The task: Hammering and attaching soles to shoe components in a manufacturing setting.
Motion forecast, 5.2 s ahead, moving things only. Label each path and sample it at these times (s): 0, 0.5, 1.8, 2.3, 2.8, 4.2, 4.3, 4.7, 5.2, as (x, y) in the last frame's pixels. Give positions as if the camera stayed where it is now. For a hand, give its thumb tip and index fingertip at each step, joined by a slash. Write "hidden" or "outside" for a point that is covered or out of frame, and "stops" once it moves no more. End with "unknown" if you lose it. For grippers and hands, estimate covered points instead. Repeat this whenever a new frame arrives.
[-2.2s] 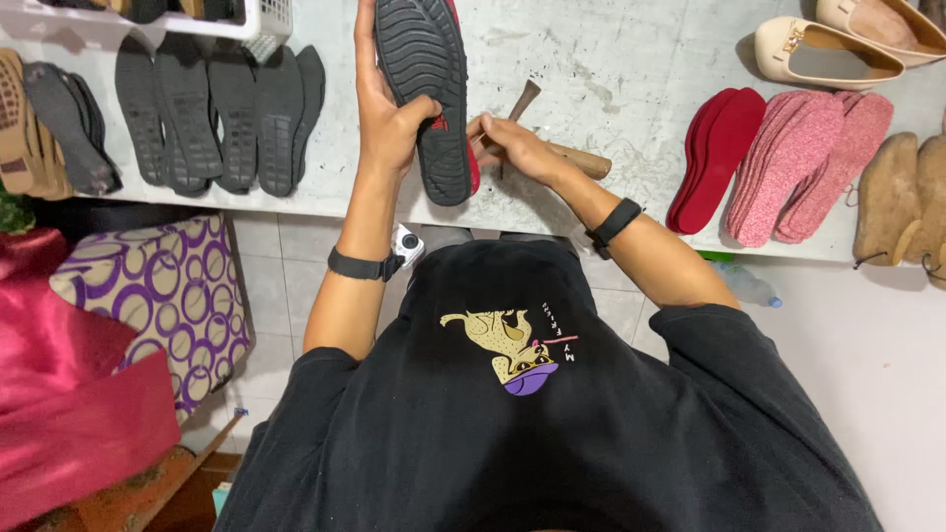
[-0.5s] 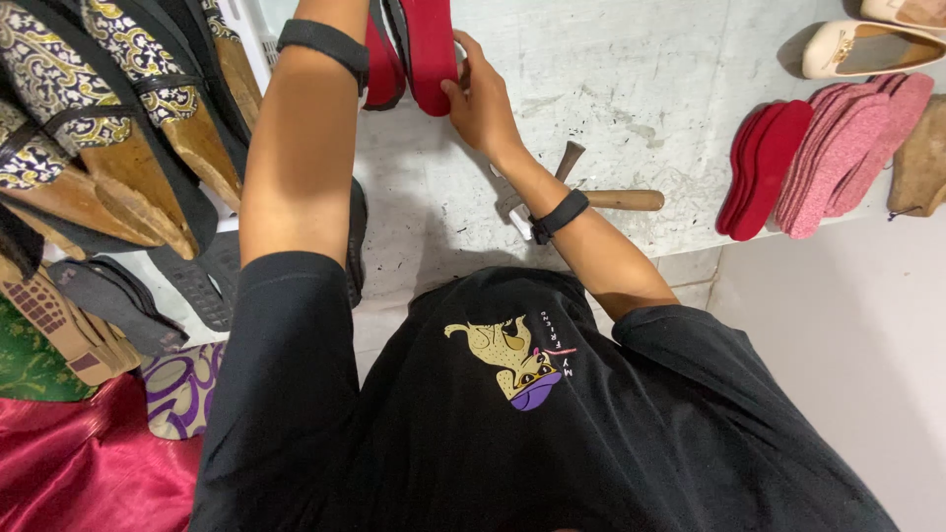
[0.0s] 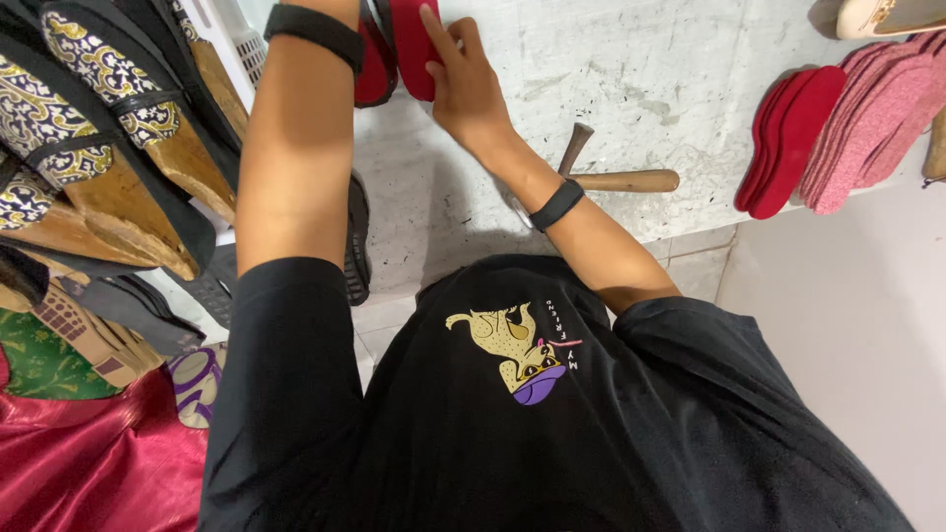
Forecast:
red insole with black sole attached: (415, 33) outside (516, 5) stops
red insole with grey underside: (797, 139) (797, 139) (857, 198) (851, 169) (871, 170) (627, 183) (632, 182) (643, 174) (649, 170)
right hand: (434, 66)/(427, 7) (445, 95)/(427, 26) (867, 276)/(914, 250) (863, 259)/(893, 231) (867, 257)/(901, 226) (642, 246)/(654, 190) (645, 246)/(666, 189) (657, 234)/(666, 188) (660, 207)/(662, 163)

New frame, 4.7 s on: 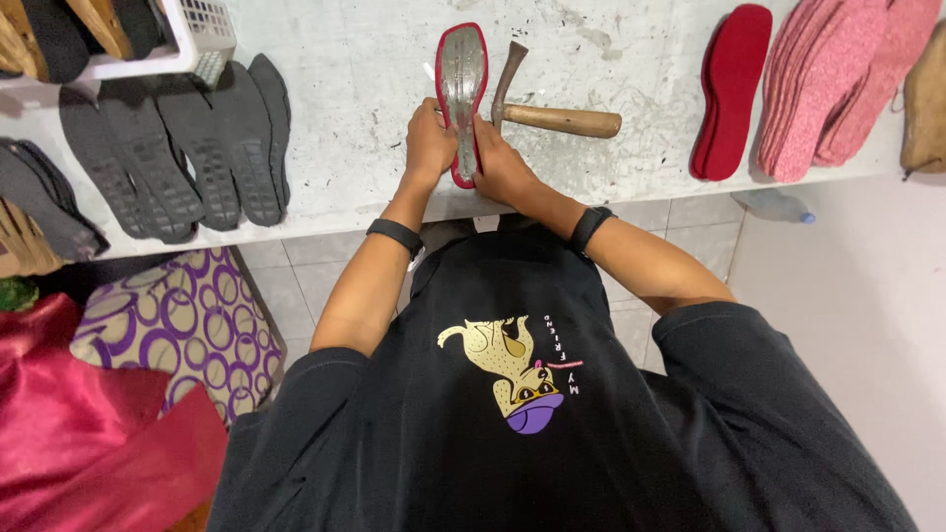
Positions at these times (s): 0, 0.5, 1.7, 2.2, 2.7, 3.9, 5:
black rubber outsole: hidden hidden hidden hidden hidden (159, 213) (258, 174)
left hand: (453, 127)/(443, 106) (450, 127)/(443, 77) (464, 134)/(456, 81) (448, 118)/(448, 80) (360, 191)/(340, 159) (180, 267)/(136, 251) (242, 185)/(213, 167)
right hand: (479, 167)/(479, 112) (478, 136)/(468, 79) (483, 112)/(474, 78) (475, 112)/(465, 79) (462, 134)/(445, 95) (174, 234)/(169, 223) (297, 203)/(293, 194)

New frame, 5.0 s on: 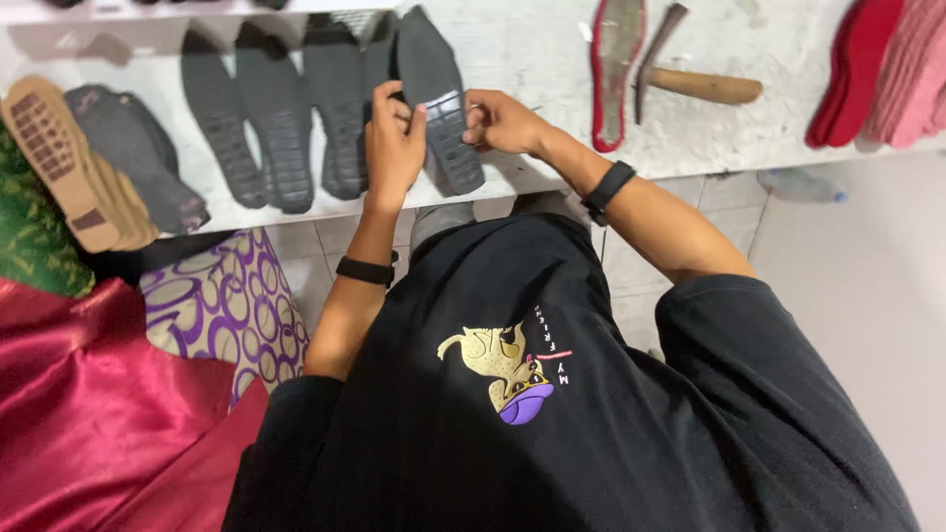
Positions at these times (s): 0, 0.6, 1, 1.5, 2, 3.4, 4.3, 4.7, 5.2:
red insole with grey underside: (615, 62) (615, 62) (615, 62) (615, 62) (592, 97) (639, 24) outside outside outside
black rubber outsole: (439, 100) (664, 76) (683, 60) (638, 65) (631, 62) (685, 66) (629, 15) outside outside
hammer with wooden handle: (684, 83) (684, 83) (684, 83) (684, 83) (684, 83) (684, 83) (714, 45) (744, 18) (730, 5)
left hand: (423, 110)/(398, 85) (648, 86)/(647, 44) (676, 71)/(659, 53) (619, 57)/(613, 50) (613, 59)/(593, 57) (664, 32)/(693, 38) (662, 6)/(663, 9) outside outside
right hand: (465, 139)/(466, 128) (666, 109)/(677, 101) (681, 107)/(686, 84) (652, 110)/(655, 82) (625, 130)/(640, 81) (695, 164)/(713, 97) (745, 83)/(748, 78) (787, 74)/(783, 60) (810, 47)/(808, 15)

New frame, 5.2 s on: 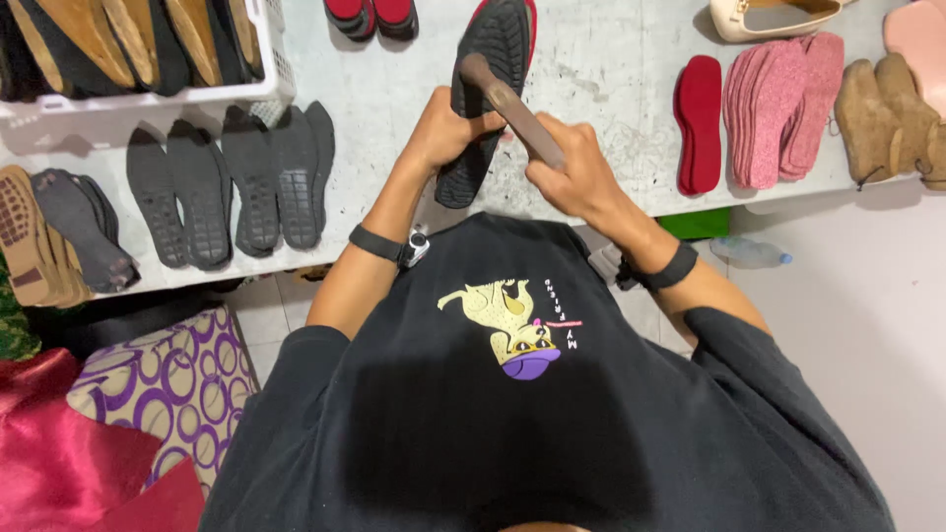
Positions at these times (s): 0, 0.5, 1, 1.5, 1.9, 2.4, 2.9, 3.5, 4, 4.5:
red insole with grey underside: (526, 52) (516, 35) (509, 37) (506, 77) (514, 58) (525, 32) (530, 37) (467, 129) (450, 102) (433, 74)
black rubber outsole: (482, 103) (475, 90) (468, 100) (464, 116) (458, 91) (489, 91) (511, 103) (485, 84) (474, 91) (468, 89)
hammer with wooden handle: (525, 126) (525, 92) (521, 87) (533, 87) (558, 93) (593, 115) (601, 108) (560, 95) (550, 86) (551, 84)
left hand: (505, 106)/(501, 107) (505, 102)/(469, 42) (494, 115)/(475, 59) (490, 127)/(475, 63) (485, 96)/(442, 15) (515, 98)/(468, 8) (536, 94)/(474, 21) (476, 68)/(437, 7) (465, 52)/(439, 4) (478, 68)/(435, 7)
right hand: (534, 154)/(526, 134) (533, 135)/(532, 119) (530, 133)/(525, 112) (537, 121)/(537, 109) (546, 129)/(550, 118) (596, 146)/(600, 138) (611, 137)/(615, 130) (565, 130)/(575, 120) (554, 129)/(566, 122) (552, 128)/(557, 111)

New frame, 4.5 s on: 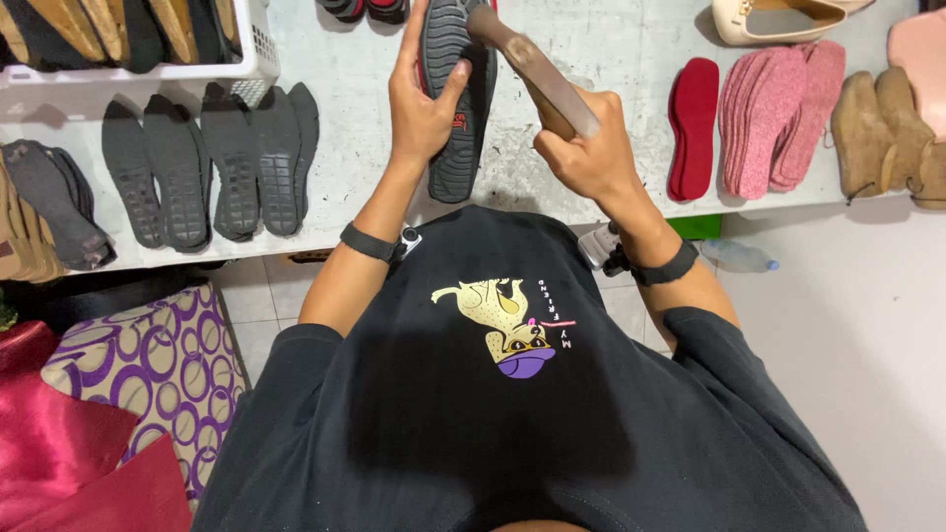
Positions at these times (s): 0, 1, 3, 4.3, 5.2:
red insole with grey underside: (423, 71) (439, 93) hidden (525, 41) hidden
black rubber outsole: (458, 89) (469, 112) hidden (490, 101) (484, 110)
hammer with wooden handle: (544, 89) (535, 106) (540, 185) (545, 129) (536, 90)
left hand: (469, 67)/(426, 2) (481, 81)/(454, 17) unknown
right hand: (543, 133)/(549, 116) (535, 129)/(543, 117) (550, 201)/(556, 191) (545, 166)/(551, 155) (537, 135)/(545, 122)

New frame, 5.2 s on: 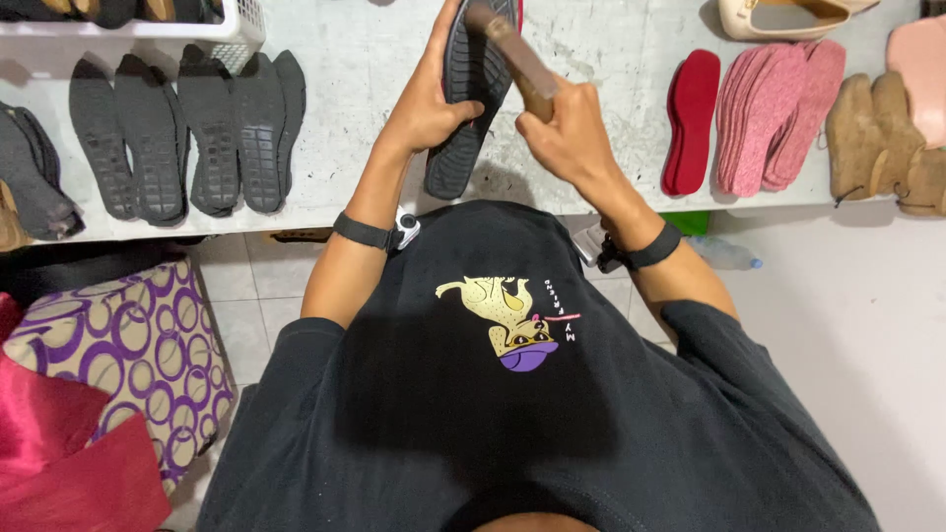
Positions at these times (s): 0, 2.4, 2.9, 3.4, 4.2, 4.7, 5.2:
red insole with grey underside: hidden hidden (439, 139) (468, 157) (457, 73) (439, 72) (424, 71)
black rubber outsole: (471, 89) hidden (461, 76) (494, 90) (484, 78) (470, 83) (455, 77)
hammer with wooden handle: (528, 71) (522, 185) (514, 140) (542, 115) (551, 54) (543, 47) (523, 120)
right hand: (525, 120)/(535, 106) (535, 202)/(539, 193) (524, 181)/(526, 167) (550, 145)/(554, 135) (538, 107)/(541, 78) (540, 91)/(544, 71) (525, 163)/(531, 148)

